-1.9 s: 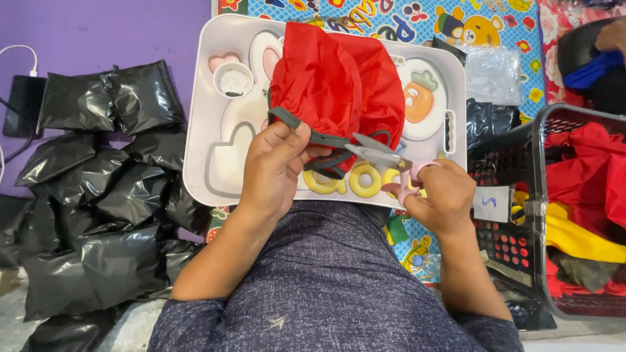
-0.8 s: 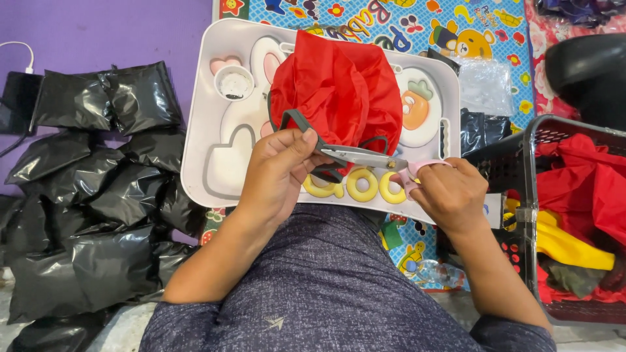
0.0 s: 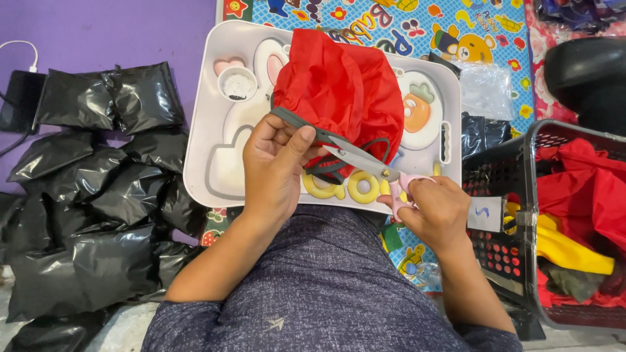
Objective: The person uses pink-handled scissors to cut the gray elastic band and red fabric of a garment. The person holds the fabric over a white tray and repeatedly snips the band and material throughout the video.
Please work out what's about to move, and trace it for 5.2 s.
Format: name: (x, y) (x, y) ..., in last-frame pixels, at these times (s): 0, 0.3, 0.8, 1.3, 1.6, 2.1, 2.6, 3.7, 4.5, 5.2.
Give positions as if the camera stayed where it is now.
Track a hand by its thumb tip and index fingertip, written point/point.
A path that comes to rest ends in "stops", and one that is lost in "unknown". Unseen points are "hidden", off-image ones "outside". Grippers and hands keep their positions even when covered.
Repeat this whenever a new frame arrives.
pink-handled scissors: (386, 173) (387, 170) (388, 170) (393, 166) (390, 167) (396, 172) (387, 170) (395, 130) (424, 125) (382, 127)
left hand: (310, 127)/(300, 124) (309, 128)/(302, 127) (310, 129)/(306, 127) (310, 132)/(306, 130) (307, 132)/(303, 130) (312, 130)/(306, 130) (312, 134)/(307, 133) (323, 137)/(318, 132) (255, 106)/(273, 99) (307, 126)/(309, 111)
right hand: (381, 190)/(412, 198) (389, 190)/(417, 197) (391, 190)/(418, 199) (402, 180)/(419, 182) (402, 181)/(415, 178) (387, 186)/(416, 194) (385, 191)/(414, 198) (366, 150)/(375, 151) (386, 164)/(393, 157) (352, 157)/(367, 150)

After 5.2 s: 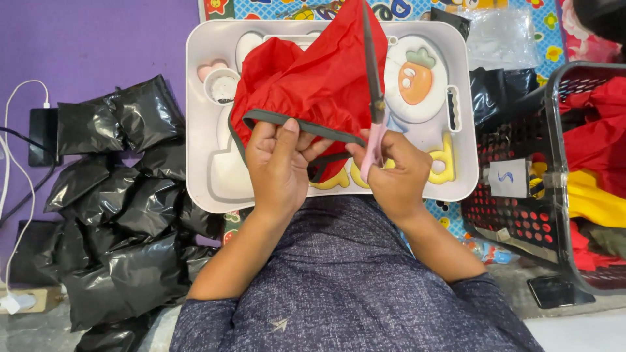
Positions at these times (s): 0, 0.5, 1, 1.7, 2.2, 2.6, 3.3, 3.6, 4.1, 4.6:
pink-handled scissors: (378, 108) (425, 106) (376, 113) (402, 106) (387, 110) (371, 103) (354, 101) (375, 129) (367, 199) (361, 199)
red garment with gray elastic band: (313, 86) (309, 90) (308, 90) (307, 96) (307, 95) (302, 97) (306, 98) (304, 99) (302, 101) (302, 103)
left hand: (291, 123)/(292, 106) (281, 124)/(281, 105) (280, 125)/(281, 105) (321, 137)/(303, 118) (332, 165)/(307, 166) (337, 154)/(335, 141) (323, 143)/(326, 138) (314, 145)/(313, 139) (302, 147)/(300, 145) (311, 149)/(307, 147)
right hand: (350, 145)/(364, 136) (375, 141)/(382, 145) (346, 151)/(357, 143) (365, 146)/(369, 148) (354, 155)/(357, 157) (349, 161)/(352, 158) (347, 163)/(350, 159) (358, 198)/(364, 175) (422, 242)/(390, 246) (419, 232)/(386, 246)

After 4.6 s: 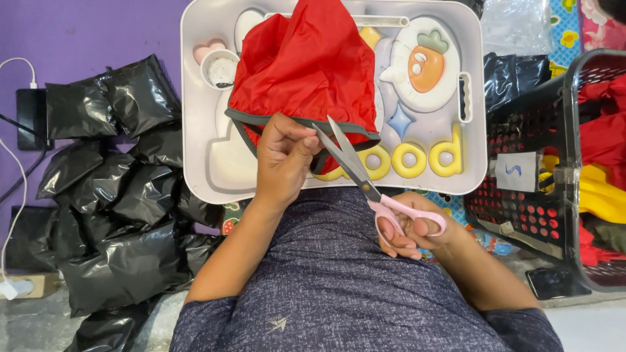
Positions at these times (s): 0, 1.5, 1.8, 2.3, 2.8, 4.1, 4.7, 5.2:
pink-handled scissors: (367, 187) (389, 78) (387, 68) (376, 68) (369, 69) (377, 178) (382, 170) (387, 79)
red garment with gray elastic band: (305, 83) (306, 77) (307, 78) (307, 74) (308, 70) (309, 68) (307, 66) (316, 76)
left hand: (314, 134)/(310, 131) (297, 140)/(296, 141) (300, 144)/(296, 144) (357, 140)/(356, 122) (345, 131)/(351, 132) (328, 96)/(336, 102) (324, 95)/(335, 105) (339, 126)/(345, 132)
right hand: (427, 224)/(391, 235) (365, 136)/(370, 129) (370, 129)/(374, 129) (367, 126)/(371, 131) (359, 126)/(365, 134) (408, 240)/(385, 227) (390, 229)/(386, 218) (371, 141)/(375, 132)

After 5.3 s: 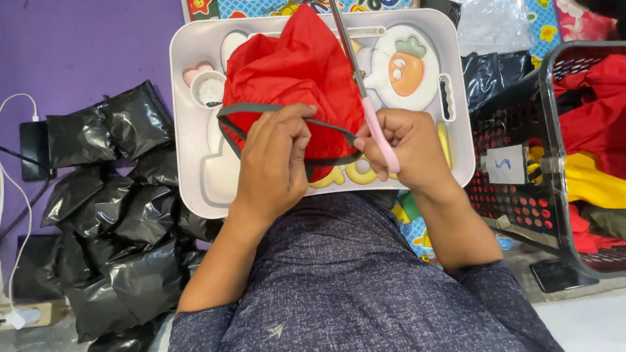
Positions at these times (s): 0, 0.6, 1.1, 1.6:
pink-handled scissors: (359, 80) (375, 61) (361, 63) (346, 53)
red garment with gray elastic band: (291, 90) (306, 90) (298, 81) (289, 85)
left hand: (305, 130)/(310, 137) (192, 192)/(237, 213) (346, 128)/(347, 106) (313, 112)/(318, 108)
right hand: (362, 146)/(363, 140) (393, 117)/(396, 117) (387, 119)/(388, 121) (355, 105)/(361, 108)

